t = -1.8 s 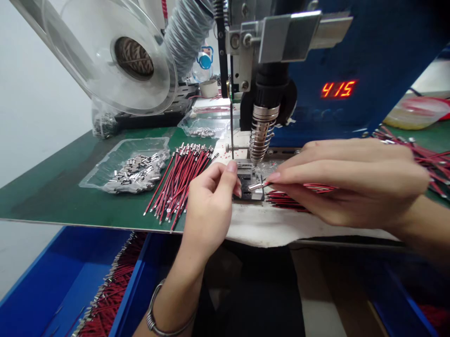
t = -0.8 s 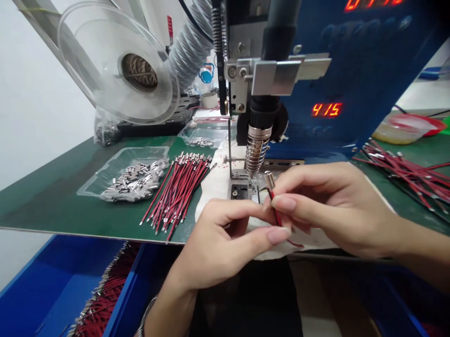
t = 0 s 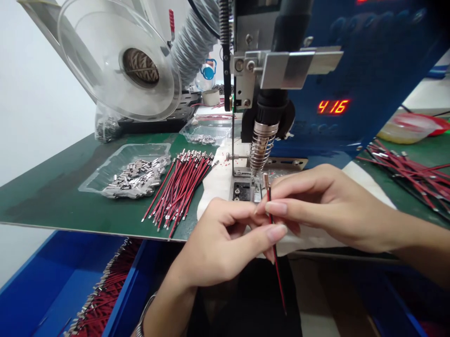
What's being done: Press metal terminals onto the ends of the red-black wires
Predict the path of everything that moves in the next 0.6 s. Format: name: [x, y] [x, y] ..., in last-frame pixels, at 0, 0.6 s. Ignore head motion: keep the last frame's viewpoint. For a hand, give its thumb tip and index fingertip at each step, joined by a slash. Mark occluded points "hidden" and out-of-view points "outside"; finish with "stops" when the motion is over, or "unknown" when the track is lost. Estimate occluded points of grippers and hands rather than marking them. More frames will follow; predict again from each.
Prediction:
left hand: [294, 241]/[289, 246] [291, 243]/[283, 257]
right hand: [260, 209]/[273, 235] [257, 220]/[270, 233]

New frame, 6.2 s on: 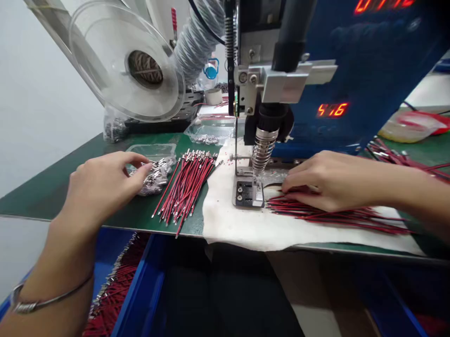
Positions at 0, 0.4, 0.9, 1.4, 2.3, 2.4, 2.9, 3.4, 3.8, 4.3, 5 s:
red-black wire: [292, 187] [294, 188] [292, 183] [289, 179] [288, 185] [289, 188] [285, 184] [282, 181] [284, 179] [283, 179] [285, 182]
small metal terminal: hidden hidden [150, 150] [229, 170] [234, 182] [237, 183] [239, 168] [250, 178] [252, 179] stops
left hand: [149, 164]/[145, 167] [159, 175]/[155, 176] [152, 150]/[146, 155] [230, 168]/[225, 171] [240, 183]/[231, 184] [244, 187]/[234, 187] [245, 169]/[240, 170] [252, 175]/[248, 180] [254, 178]/[247, 184] [255, 173]/[250, 181] [254, 176]/[251, 183]
right hand: [285, 194]/[288, 199] [288, 191]/[290, 198] [289, 183]/[275, 186] [273, 177]/[272, 180] [278, 186]/[268, 191] [277, 192]/[268, 196] [276, 185]/[266, 189] [267, 182]/[267, 186] [264, 181]/[271, 189] [265, 182]/[265, 188] [263, 183]/[266, 190]

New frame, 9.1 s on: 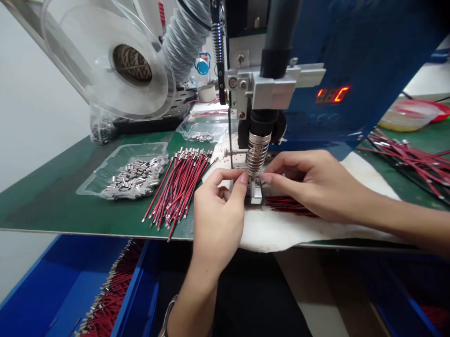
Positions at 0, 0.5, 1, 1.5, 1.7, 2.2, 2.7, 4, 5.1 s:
red-black wire: [285, 176] [286, 176] [286, 177] [289, 177] [288, 177] [288, 181] [287, 177] [290, 183] [295, 186]
left hand: [252, 174]/[249, 179] [251, 173]/[249, 178] [251, 171]/[249, 178] [250, 179]/[247, 179] [251, 179]/[248, 180] [255, 180]/[248, 181] [252, 179]/[248, 180] [250, 178]/[248, 180] [260, 185]/[247, 174]
right hand: [255, 178]/[266, 188] [253, 179]/[266, 187] [253, 178]/[264, 187] [269, 179]/[265, 186] [269, 179]/[266, 185] [268, 182]/[263, 186] [269, 177]/[263, 183] [271, 177]/[263, 185] [273, 177]/[265, 187]

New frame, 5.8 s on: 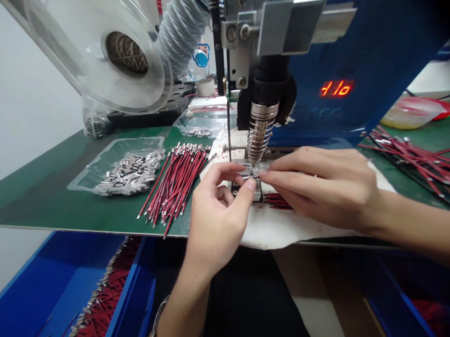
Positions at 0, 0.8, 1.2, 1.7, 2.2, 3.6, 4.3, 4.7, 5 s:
left hand: [257, 179]/[247, 172] [257, 176]/[250, 171] [261, 178]/[250, 168] [265, 181]/[251, 169] [260, 178]/[252, 170] [265, 178]/[253, 172] [267, 184]/[254, 171] [263, 179]/[252, 171] [257, 177]/[248, 170]

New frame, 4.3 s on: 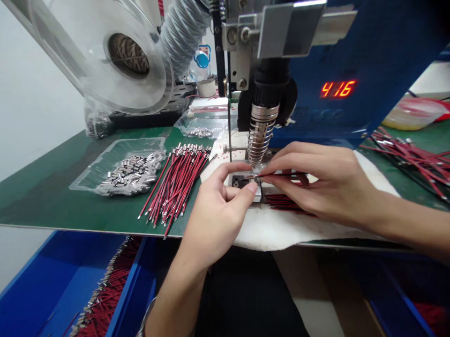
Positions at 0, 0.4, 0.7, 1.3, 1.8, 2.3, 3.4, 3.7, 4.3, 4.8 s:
left hand: [267, 185]/[254, 172] [264, 180]/[253, 172] [258, 178]/[249, 171] [254, 179]/[249, 175] [253, 178]/[249, 176] [255, 179]/[249, 175] [250, 175]/[248, 176] [254, 175]/[249, 177] [254, 176]/[248, 177] [255, 172]/[248, 176]

